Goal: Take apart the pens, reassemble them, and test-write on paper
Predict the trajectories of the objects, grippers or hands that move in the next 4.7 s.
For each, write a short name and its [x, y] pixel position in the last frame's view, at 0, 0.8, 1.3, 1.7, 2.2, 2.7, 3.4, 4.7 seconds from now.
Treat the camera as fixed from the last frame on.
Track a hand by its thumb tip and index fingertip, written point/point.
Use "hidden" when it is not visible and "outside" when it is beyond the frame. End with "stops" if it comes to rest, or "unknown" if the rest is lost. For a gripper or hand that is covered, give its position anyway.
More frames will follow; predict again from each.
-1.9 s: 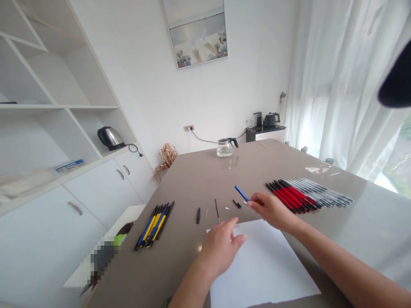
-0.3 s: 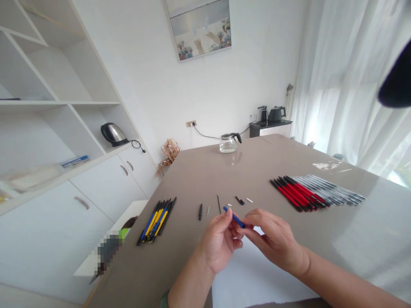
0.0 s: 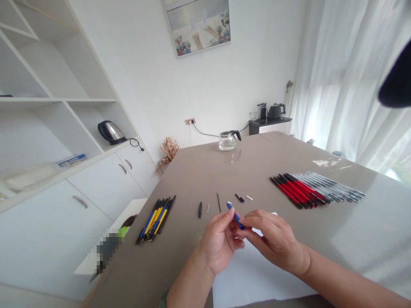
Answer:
blue pen barrel: [236, 216] [236, 221] [241, 216] [245, 218] [240, 222] [234, 218] [220, 209] [221, 205]
long white pen plunger: [250, 198] [248, 197] [249, 208] hidden hidden hidden hidden hidden
black pen clip cap: [240, 198] [240, 198] [240, 198] [240, 198] [240, 198] [240, 198] [240, 198] [235, 219]
left hand: [233, 209]/[240, 221] [237, 224]/[244, 222] [238, 222]/[241, 227] [244, 224]/[251, 229] [240, 218]/[249, 221] [233, 213]/[242, 214] [226, 207]/[225, 206] [222, 204]/[223, 204]
right hand: [245, 236]/[241, 228] [250, 196]/[251, 199] [255, 207]/[253, 210] [254, 212]/[247, 213] [255, 205]/[246, 205] [253, 207]/[248, 211] [247, 200]/[247, 204] [239, 223]/[238, 224]

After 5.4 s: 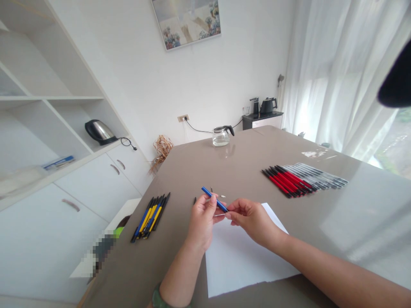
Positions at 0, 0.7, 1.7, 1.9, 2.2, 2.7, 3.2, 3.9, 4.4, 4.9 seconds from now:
blue pen barrel: [214, 199] [204, 196] [224, 204] [225, 204] [225, 204] [226, 204] [200, 192] [201, 194] [221, 200] [227, 204]
short white pen cam piece: [223, 196] [223, 196] [233, 194] [233, 194] [233, 195] hidden hidden hidden hidden hidden
thin ink refill: [211, 190] [211, 190] [211, 190] [211, 190] [211, 190] [211, 190] [211, 190] [230, 183] [243, 177] [249, 186]
left hand: [215, 198]/[218, 198] [209, 197]/[210, 196] [224, 209]/[227, 203] [225, 209]/[229, 203] [226, 210]/[230, 204] [228, 210]/[230, 206] [203, 195]/[207, 193] [204, 195]/[208, 194] [224, 206]/[225, 204] [225, 210]/[228, 206]
right hand: [230, 214]/[229, 215] [234, 196]/[234, 201] [238, 189]/[238, 194] [237, 191]/[237, 196] [237, 192]/[237, 196] [238, 190]/[237, 195] [230, 194]/[232, 200] [218, 198]/[217, 197] [246, 177]/[246, 175] [256, 184]/[257, 180]

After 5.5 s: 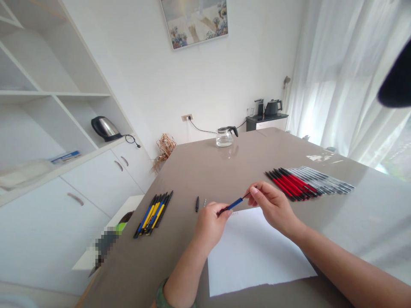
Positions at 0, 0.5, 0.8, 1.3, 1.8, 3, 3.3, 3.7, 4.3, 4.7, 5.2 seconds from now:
blue pen barrel: [232, 205] [233, 204] [222, 196] [192, 184] [194, 185] [221, 198] [222, 199] [223, 201] [187, 183] [180, 182] [202, 187]
thin ink refill: [247, 196] [246, 194] [235, 179] [195, 164] [198, 164] [238, 185] [239, 186] [237, 190] [187, 166] [178, 166] [203, 170]
small metal spring: [205, 202] [205, 202] [205, 202] [205, 202] hidden [251, 176] [249, 178] [242, 186] [186, 156] [177, 157] [205, 161]
black pen grip tip: [197, 204] [197, 204] [197, 204] [197, 204] [197, 204] [197, 204] [197, 204] [197, 204] [197, 204] [189, 206] [227, 183]
left hand: [230, 211]/[233, 206] [229, 211]/[233, 207] [222, 203]/[223, 198] [194, 192]/[194, 187] [196, 193]/[196, 188] [219, 204]/[221, 202] [220, 205]/[222, 201] [220, 206]/[224, 202] [193, 191]/[192, 187] [185, 189]/[185, 186] [204, 195]/[205, 192]
right hand: [254, 190]/[249, 194] [251, 190]/[251, 198] [246, 196]/[246, 199] [212, 201]/[216, 203] [211, 205]/[210, 200] [258, 176]/[256, 174] [256, 178]/[254, 176] [248, 185]/[245, 187] [226, 196]/[228, 203] [189, 205]/[198, 203] [232, 179]/[232, 184]

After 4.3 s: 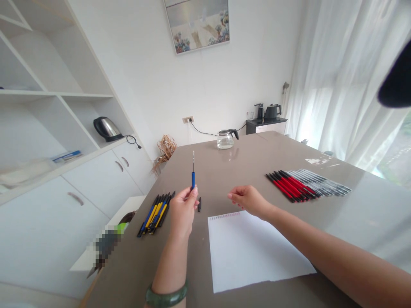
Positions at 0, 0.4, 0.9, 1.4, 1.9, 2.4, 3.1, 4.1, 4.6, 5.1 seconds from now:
blue pen barrel: [193, 182] [186, 181] [207, 186] [232, 199] [234, 201] stops
thin ink refill: [193, 166] [186, 166] [210, 170] [243, 187] [245, 189] hidden hidden hidden hidden hidden
small metal spring: [193, 157] [184, 157] [211, 161] [249, 180] [252, 183] hidden hidden hidden hidden hidden
black pen grip tip: [200, 204] [194, 205] [234, 182] [279, 166] [278, 168] [263, 181] [257, 185] [256, 188] stops
left hand: [199, 190]/[197, 186] [191, 188]/[191, 185] [210, 194]/[210, 191] [233, 206]/[234, 205] [235, 208]/[236, 207] [237, 209]/[239, 210] [235, 206]/[237, 209] [226, 199]/[231, 210] [233, 207]/[233, 212] [232, 206]/[233, 211]
right hand: [230, 196]/[232, 202] [193, 205]/[201, 203] [236, 179]/[236, 184] [276, 172]/[274, 169] [273, 174]/[271, 170] [259, 184]/[256, 181] [254, 187]/[251, 189] [250, 191]/[249, 194] stops

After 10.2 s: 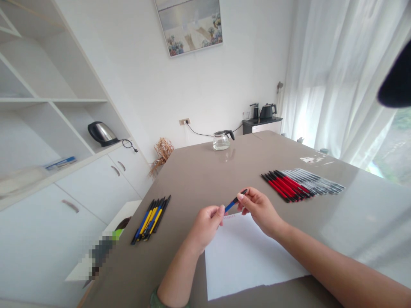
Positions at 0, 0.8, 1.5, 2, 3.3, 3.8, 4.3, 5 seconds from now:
blue pen barrel: [228, 207] [227, 207] [229, 206] [228, 208] [229, 207] [231, 209] [222, 200] [217, 203]
black pen grip tip: [240, 196] [239, 196] [241, 196] [241, 197] [242, 196] [240, 199] [225, 187] [193, 198]
left hand: [223, 207]/[228, 219] [222, 207]/[227, 221] [223, 207]/[228, 220] [227, 212]/[227, 221] [227, 212]/[228, 223] [229, 213]/[232, 225] [221, 206]/[225, 209] [200, 196]/[204, 191]
right hand: [240, 195]/[239, 200] [242, 194]/[237, 195] [243, 192]/[238, 199] [243, 193]/[239, 202] [244, 192]/[243, 202] [242, 194]/[241, 204] [237, 199]/[236, 203] [235, 204]/[232, 208]

